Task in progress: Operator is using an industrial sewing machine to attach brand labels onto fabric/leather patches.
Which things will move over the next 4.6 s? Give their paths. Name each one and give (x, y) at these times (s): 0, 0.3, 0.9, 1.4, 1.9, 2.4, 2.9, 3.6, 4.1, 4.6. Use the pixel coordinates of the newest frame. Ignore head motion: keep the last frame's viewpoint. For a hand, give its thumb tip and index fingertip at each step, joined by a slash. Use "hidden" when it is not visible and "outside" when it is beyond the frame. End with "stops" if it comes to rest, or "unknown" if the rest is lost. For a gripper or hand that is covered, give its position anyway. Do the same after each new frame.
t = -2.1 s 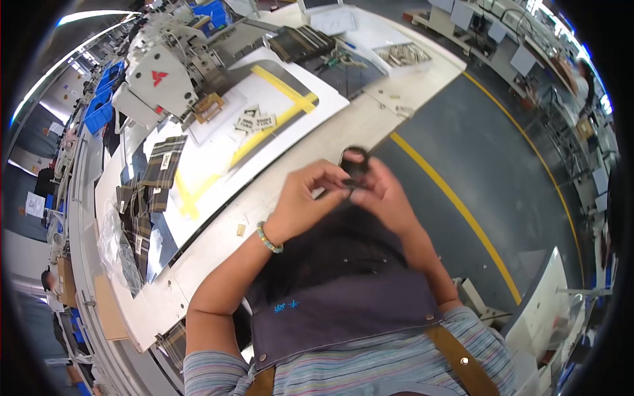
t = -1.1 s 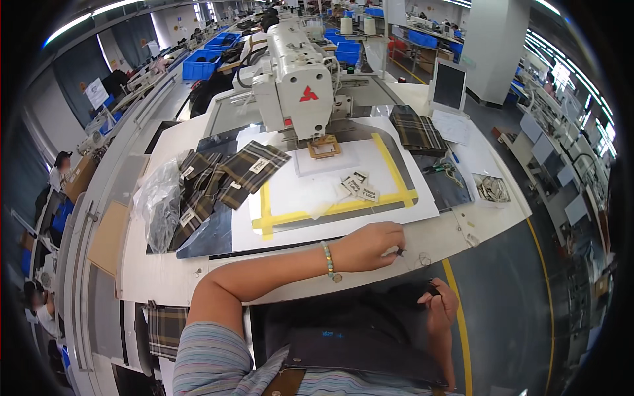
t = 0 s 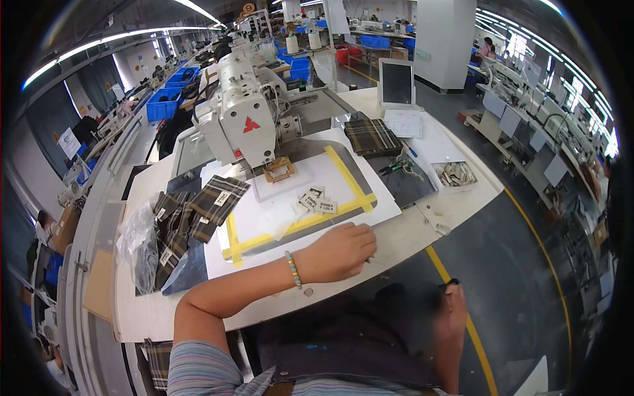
small metal bobbin: (369, 259) (295, 209) (358, 252) (356, 246) (353, 239) (369, 277) (346, 277) (328, 299) (304, 323) (296, 290)
tangle of black thread: (452, 284) (532, 352) (467, 298) (385, 308) (495, 289) (446, 301) (539, 385) (524, 389) hidden hidden
left hand: (356, 261)/(365, 252) (294, 216)/(298, 209) (346, 254)/(355, 244) (386, 281)/(395, 272) (339, 242)/(350, 232) (344, 269)/(358, 261) (327, 272)/(331, 267) (314, 291)/(321, 290) (302, 314)/(306, 311) (318, 315)/(336, 295)
right hand: (460, 292)/(454, 297) (544, 342)/(544, 334) (484, 300)/(482, 297) (400, 300)/(399, 279) (510, 294)/(503, 289) (423, 297)/(418, 294) (538, 388)/(541, 388) (417, 337)/(417, 330) (351, 333)/(349, 331) (349, 269)/(340, 265)

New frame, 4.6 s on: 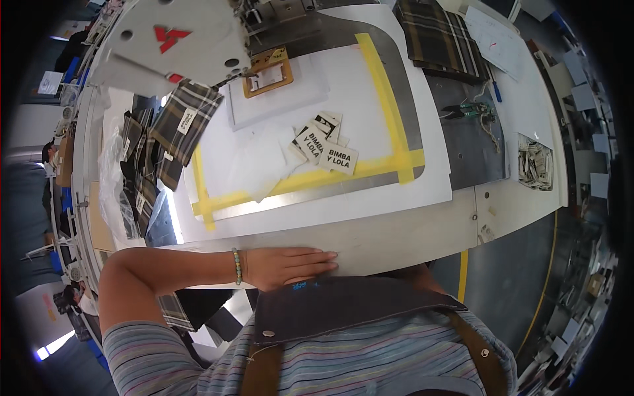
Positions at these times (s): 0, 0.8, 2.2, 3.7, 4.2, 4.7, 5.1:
small metal bobbin: (287, 243) (270, 170) outside outside stops
left hand: (307, 281)/(331, 265) (273, 183)/(269, 166) unknown
right hand: (361, 205)/(352, 192) outside outside unknown

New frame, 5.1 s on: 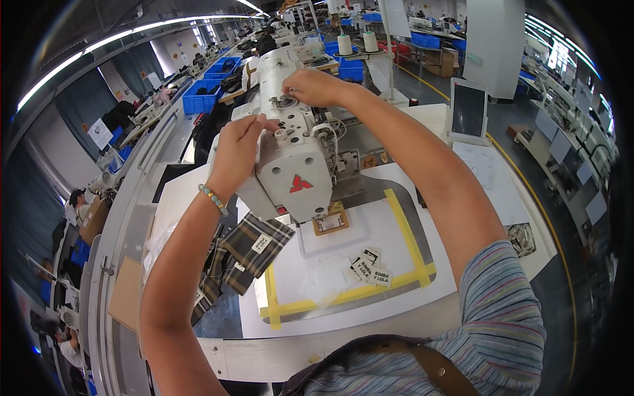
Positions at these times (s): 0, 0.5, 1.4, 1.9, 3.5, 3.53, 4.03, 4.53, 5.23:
left hand: (261, 117)/(274, 125) (241, 114)/(256, 132) (252, 133)/(239, 146) (265, 111)/(276, 120) (265, 108)/(250, 121) (266, 108)/(251, 123) (268, 111)/(262, 129) (265, 116)/(261, 134) (218, 195)/(194, 218)
right hand: (296, 94)/(290, 95) (285, 92)/(276, 93) (284, 89)/(289, 90) (297, 103)/(302, 100) (295, 93)/(295, 94) (298, 91)/(297, 91) (292, 94)/(290, 92) (301, 90)/(301, 89) (303, 91)/(286, 92)

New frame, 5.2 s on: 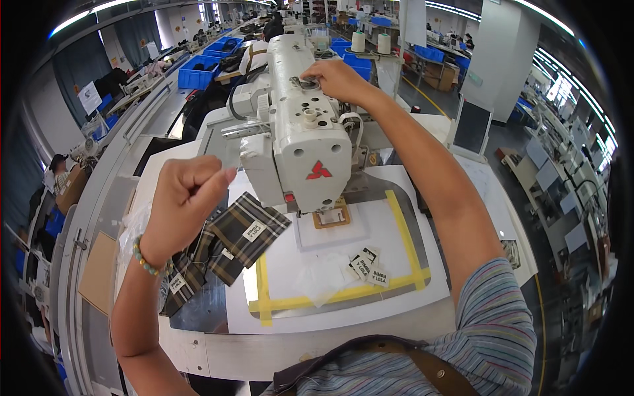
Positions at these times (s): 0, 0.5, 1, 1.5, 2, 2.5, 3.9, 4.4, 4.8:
green thread snips: hidden hidden hidden (441, 233) (440, 233) (482, 107) (495, 130) (470, 221) hidden
printed paper sheet: (475, 176) (475, 176) (475, 176) (475, 176) (475, 176) (475, 176) (475, 176) (475, 176) (418, 153)
left hand: (227, 170)/(193, 194) (186, 180)/(171, 202) (198, 171)/(188, 192) (123, 173)/(132, 168) (129, 184)/(130, 198) (164, 180)/(152, 199) unknown
right hand: (319, 78)/(301, 76) (295, 89)/(300, 73) (337, 75)/(339, 60) (502, 190)/(506, 190) (457, 239)/(450, 227) (483, 113)/(473, 112) (491, 138)/(492, 132) (448, 177)/(451, 171) (435, 154)/(435, 154)

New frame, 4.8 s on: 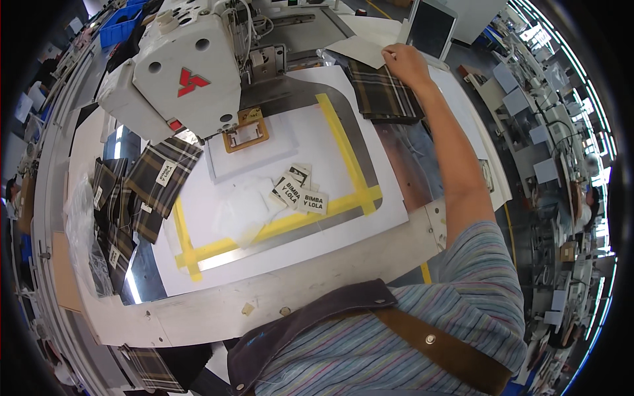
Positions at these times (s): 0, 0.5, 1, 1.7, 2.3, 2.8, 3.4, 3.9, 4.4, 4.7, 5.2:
printed paper sheet: (359, 50) (382, 26) (400, 46) stops
translucent white backing piece: hidden hidden hidden (235, 191) (251, 145) (250, 140) (249, 137) stops
left hand: outside (99, 365)/(96, 365) (199, 242)/(196, 221) (246, 203)/(237, 183) (236, 189)/(236, 167) (263, 194)/(252, 160) (254, 195)/(241, 157) (258, 190)/(245, 155) (242, 192)/(231, 156) (258, 233)/(251, 188) (250, 202)/(251, 178)
right hand: (383, 54)/(383, 55) (408, 39)/(408, 41) (377, 98)/(370, 95) (256, 195)/(255, 182) (281, 131)/(286, 135) (292, 126)/(294, 121) (276, 174)/(267, 145) (262, 174)/(252, 142) (295, 176)/(279, 148) (325, 190)/(304, 166) (381, 109)/(377, 98)

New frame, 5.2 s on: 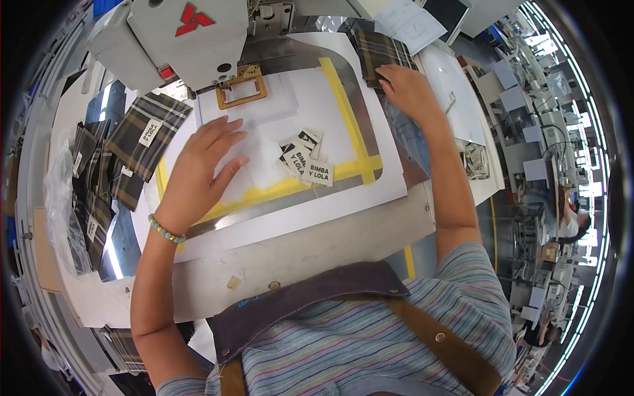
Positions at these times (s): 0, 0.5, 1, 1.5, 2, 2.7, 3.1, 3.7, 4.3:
dark plaid fabric piece: (382, 54) (382, 54) (382, 54) (382, 54) (390, 59) (420, 69) (407, 57) (392, 15) (406, 67)
left hand: (240, 165)/(244, 138) (271, 192)/(279, 155) (271, 191)/(278, 154) (270, 191)/(277, 154) (362, 122)/(381, 104) (375, 67)/(396, 39) (349, 48)/(345, 47) (348, 16)/(342, 17) (325, 76)/(321, 54)
right hand: (384, 81)/(380, 71) (391, 78)/(388, 75) (391, 79)/(388, 76) (391, 77)/(389, 72) (385, 78)/(386, 74) (387, 62)/(381, 54) (417, 20)/(425, 26) (429, 24)/(432, 29) (434, 12)/(440, 7)

